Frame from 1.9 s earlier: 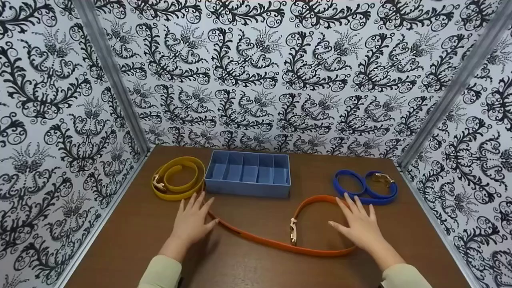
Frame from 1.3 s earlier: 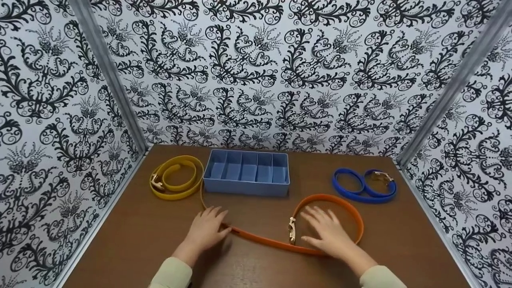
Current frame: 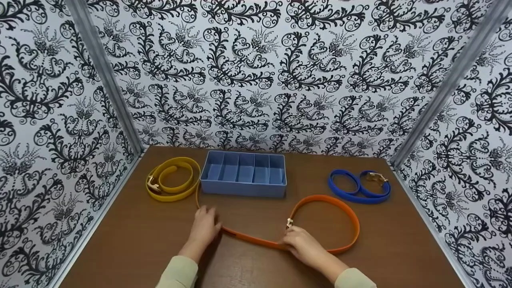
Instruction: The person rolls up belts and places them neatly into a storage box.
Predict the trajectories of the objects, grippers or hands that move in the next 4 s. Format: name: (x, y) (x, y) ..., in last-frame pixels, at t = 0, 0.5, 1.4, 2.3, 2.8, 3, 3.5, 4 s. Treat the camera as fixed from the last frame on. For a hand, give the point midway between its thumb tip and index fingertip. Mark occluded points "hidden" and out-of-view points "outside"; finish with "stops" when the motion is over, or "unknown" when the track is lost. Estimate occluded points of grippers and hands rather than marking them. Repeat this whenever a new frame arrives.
orange belt with gold buckle: (277, 246) (280, 247) (293, 246) (296, 245) stops
left hand: (220, 219) (202, 212) (200, 212) (205, 212) (212, 222) (212, 223) (215, 224) (211, 226)
right hand: (283, 248) (287, 250) (309, 247) (315, 246) stops

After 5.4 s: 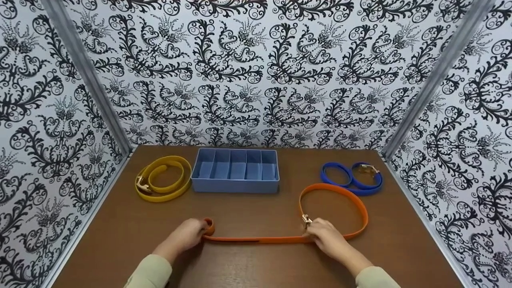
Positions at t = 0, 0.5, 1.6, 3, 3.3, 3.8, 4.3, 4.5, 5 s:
orange belt with gold buckle: (291, 239) (292, 238) (293, 242) (299, 226) (301, 226) (300, 226) (303, 229) (303, 232) (308, 236)
left hand: (208, 236) (208, 237) (209, 235) (240, 254) (243, 253) (242, 244) (243, 227) stops
right hand: (308, 239) (308, 237) (254, 247) (257, 237) (256, 232) (247, 236) (251, 230) stops

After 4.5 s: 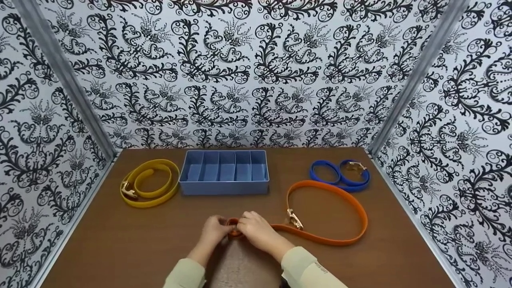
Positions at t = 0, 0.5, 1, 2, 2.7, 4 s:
orange belt with gold buckle: (294, 231) (299, 235) (302, 236) (245, 225) stops
left hand: (233, 225) (233, 225) (243, 224) (242, 219) (245, 218) (247, 218)

